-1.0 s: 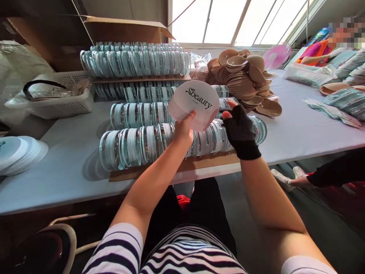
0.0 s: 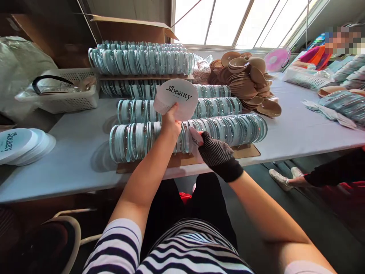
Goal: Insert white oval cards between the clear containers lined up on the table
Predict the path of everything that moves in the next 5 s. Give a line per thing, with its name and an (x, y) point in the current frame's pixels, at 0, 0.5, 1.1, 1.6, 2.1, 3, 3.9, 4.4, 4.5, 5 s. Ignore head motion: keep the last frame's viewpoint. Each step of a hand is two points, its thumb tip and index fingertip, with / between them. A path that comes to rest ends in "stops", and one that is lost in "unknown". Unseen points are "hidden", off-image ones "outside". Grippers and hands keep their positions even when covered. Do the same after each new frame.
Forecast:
stack of white oval cards: (176, 99) (175, 100) (178, 100) (173, 103) (159, 99) (157, 100) (153, 101) (139, 99) (135, 100) (136, 101)
white oval card: hidden hidden hidden (192, 97) (186, 146) (176, 139) hidden hidden hidden hidden
white oval card: hidden hidden hidden hidden hidden hidden (164, 97) (177, 151) (173, 149) (161, 141)
left hand: (177, 103)/(170, 98) (177, 104)/(170, 98) (179, 104)/(171, 98) (183, 113)/(178, 108) (159, 103)/(154, 98) (156, 103)/(153, 99) (165, 109)/(157, 102) (137, 102)/(131, 96) (137, 104)/(130, 97) (137, 105)/(131, 98)
right hand: (201, 141)/(199, 133) (196, 134)/(195, 135) (203, 124)/(202, 124) (199, 116)/(200, 107) (190, 151)/(190, 137) (178, 136)/(179, 138) (175, 109)/(176, 93) (185, 154)/(183, 135) (181, 151)/(178, 133) (160, 137)/(165, 131)

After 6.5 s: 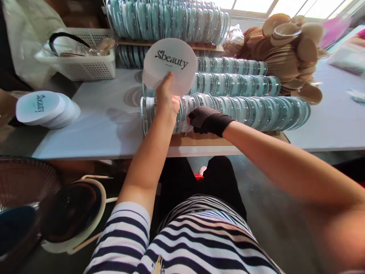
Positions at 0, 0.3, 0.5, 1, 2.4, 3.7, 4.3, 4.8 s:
stack of white oval cards: (170, 67) (169, 67) (171, 65) (176, 64) (149, 66) (147, 63) (127, 50) (93, 128)
white oval card: hidden hidden hidden hidden hidden hidden (162, 37) (181, 89)
left hand: (152, 67)/(166, 64) (150, 68)/(166, 62) (158, 69)/(165, 63) (179, 69)/(172, 61) (148, 70)/(147, 64) (152, 70)/(141, 59) (146, 63)/(140, 44) (96, 128)/(68, 121)
right hand: (191, 124)/(192, 128) (188, 115)/(189, 119) (186, 106)/(189, 109) (211, 61)/(209, 53) (182, 111)/(180, 111) (183, 70)/(189, 48) (180, 65)/(181, 54) (191, 97)/(193, 78)

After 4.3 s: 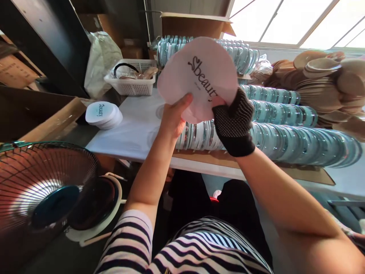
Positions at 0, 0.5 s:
stack of white oval cards: (180, 84) (131, 133)
white oval card: (208, 76) (215, 114)
left hand: (192, 93)/(189, 80) (134, 134)/(116, 125)
right hand: (219, 97)/(219, 87) (224, 122)/(227, 106)

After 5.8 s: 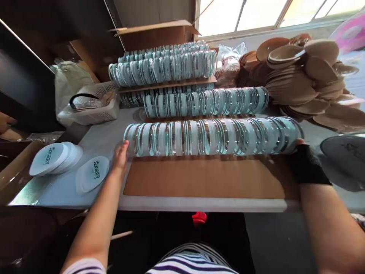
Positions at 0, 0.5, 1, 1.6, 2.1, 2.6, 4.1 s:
row of clear containers: (212, 138) (226, 170) (215, 168) stops
left hand: (127, 142)/(131, 145) (117, 188)/(120, 176) (113, 173)/(119, 157) (115, 171)/(118, 154) (120, 167)/(121, 152) (133, 178)/(135, 164) (157, 183)/(161, 167)

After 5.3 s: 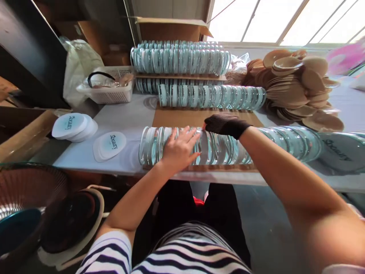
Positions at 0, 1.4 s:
left hand: (198, 154)/(200, 137) (216, 154)/(216, 135)

